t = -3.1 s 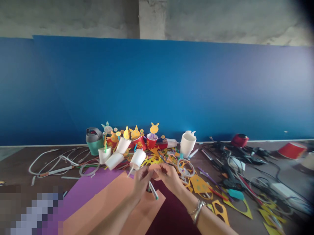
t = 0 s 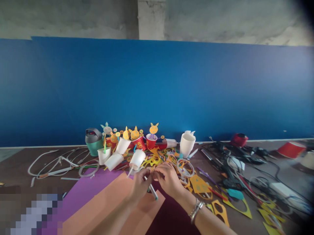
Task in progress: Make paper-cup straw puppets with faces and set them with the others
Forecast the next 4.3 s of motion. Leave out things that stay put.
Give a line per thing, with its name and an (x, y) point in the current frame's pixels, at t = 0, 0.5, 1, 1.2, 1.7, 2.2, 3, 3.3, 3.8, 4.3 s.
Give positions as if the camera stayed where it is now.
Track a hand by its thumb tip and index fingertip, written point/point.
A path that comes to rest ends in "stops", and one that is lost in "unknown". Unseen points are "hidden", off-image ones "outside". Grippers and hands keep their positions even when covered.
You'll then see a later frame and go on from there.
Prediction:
round peach paper face: (153, 171) (153, 171) (153, 167) (152, 166) (154, 166) (156, 167) (165, 154) (169, 152) (166, 154) (167, 155)
white paper cup with straw arms: (137, 159) (137, 159) (137, 159) (137, 159) (137, 159) (137, 159) (147, 160) (157, 167) (159, 170) (160, 171)
left hand: (155, 173)/(152, 180) (155, 172)/(153, 181) (152, 170)/(151, 174) (150, 168)/(150, 169) (152, 169)/(154, 168) (154, 170)/(154, 175) (147, 166)/(139, 153) (157, 174)/(153, 161) (160, 179)/(154, 166) (161, 181)/(155, 166)
right hand: (156, 171)/(153, 175) (157, 171)/(156, 174) (169, 159)/(168, 161) (163, 169)/(159, 162) (160, 165)/(160, 166) (160, 165)/(160, 167) (170, 154)/(168, 154) (174, 150)/(174, 152) (170, 153)/(170, 154) (168, 155)/(170, 156)

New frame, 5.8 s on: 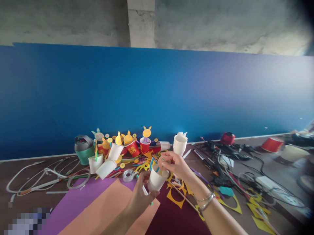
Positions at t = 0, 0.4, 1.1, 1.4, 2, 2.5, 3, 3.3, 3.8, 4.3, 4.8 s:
round peach paper face: (163, 162) (164, 163) (163, 164) (163, 164) (158, 161) (159, 162) (155, 162) (155, 162) (156, 163) (159, 163) (160, 164)
right hand: (162, 163)/(161, 157) (159, 165)/(160, 166) unknown

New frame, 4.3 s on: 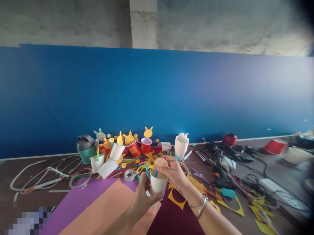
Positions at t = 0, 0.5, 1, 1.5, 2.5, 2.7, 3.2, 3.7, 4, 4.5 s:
round peach paper face: (161, 164) (162, 164) (160, 164) (160, 164) (159, 163) (160, 164) (160, 163) (140, 152) (137, 151) (140, 153)
white paper cup with straw arms: (158, 185) (159, 185) (158, 184) (158, 184) (157, 183) (158, 184) (158, 185) (141, 169) (135, 166) (137, 166)
white marker with teal ends: (148, 194) (148, 194) (148, 194) (148, 194) (148, 194) (148, 194) (148, 194) (148, 194) (148, 194) (146, 185)
left hand: (162, 194)/(154, 173) (163, 195)/(156, 174) (161, 193)/(155, 173) (161, 192)/(155, 173) (161, 193)/(155, 173) (162, 194)/(155, 173) (160, 191)/(156, 173) (143, 170)/(139, 164) (136, 166)/(131, 163) (135, 168)/(128, 162)
right hand: (157, 167)/(157, 167) (158, 164)/(160, 169) (157, 168)/(158, 170) (157, 166)/(158, 169) (156, 169)/(156, 169) (157, 166)/(157, 168) (158, 162)/(157, 167) (162, 159)/(158, 159) (159, 178)/(155, 179) (154, 194)/(150, 184)

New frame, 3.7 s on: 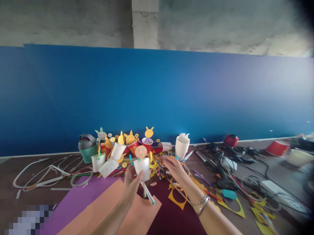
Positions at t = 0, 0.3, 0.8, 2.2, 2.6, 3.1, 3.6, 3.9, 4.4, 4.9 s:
round peach paper face: (141, 152) (138, 151) (140, 153) (141, 157) (147, 157) stops
white paper cup with straw arms: (142, 168) (136, 165) (137, 166) (138, 167) (142, 167) stops
white marker with teal ends: (148, 193) (148, 193) (147, 185) (144, 181) (153, 175) (152, 177) (158, 181) (158, 181) (156, 181) hidden
thin white tape roll: (183, 170) (183, 170) (183, 170) (183, 170) (183, 170) (183, 170) (183, 170) (179, 168) (158, 161) (154, 164)
left hand: (143, 170)/(140, 163) (137, 166)/(132, 163) (136, 167)/(129, 162) (137, 169)/(137, 163) (142, 177)/(148, 173) (148, 178)/(150, 178) (148, 179)/(149, 181) (148, 179)/(150, 182) (146, 178)/(150, 179) (147, 181)/(153, 169)
right hand: (163, 159)/(159, 159) (160, 178)/(155, 179) (155, 194)/(150, 184) (147, 192)/(146, 192) (154, 175)/(151, 177) (157, 172)/(152, 170) (182, 171)/(178, 172) (178, 173)/(176, 171) (157, 169)/(156, 167) (155, 176)/(151, 167)

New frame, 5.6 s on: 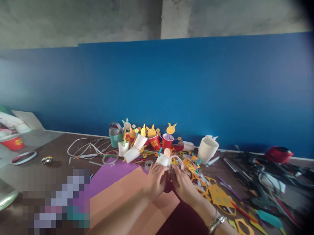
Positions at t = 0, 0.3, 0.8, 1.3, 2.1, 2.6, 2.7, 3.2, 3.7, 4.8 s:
left hand: (166, 173)/(171, 173) (165, 172)/(171, 168) (165, 173)/(172, 169) (165, 171)/(168, 168) (170, 173)/(172, 174) (168, 174)/(171, 166) (167, 175)/(173, 166) (167, 175)/(173, 172) (166, 173)/(169, 169) (167, 171)/(168, 175)

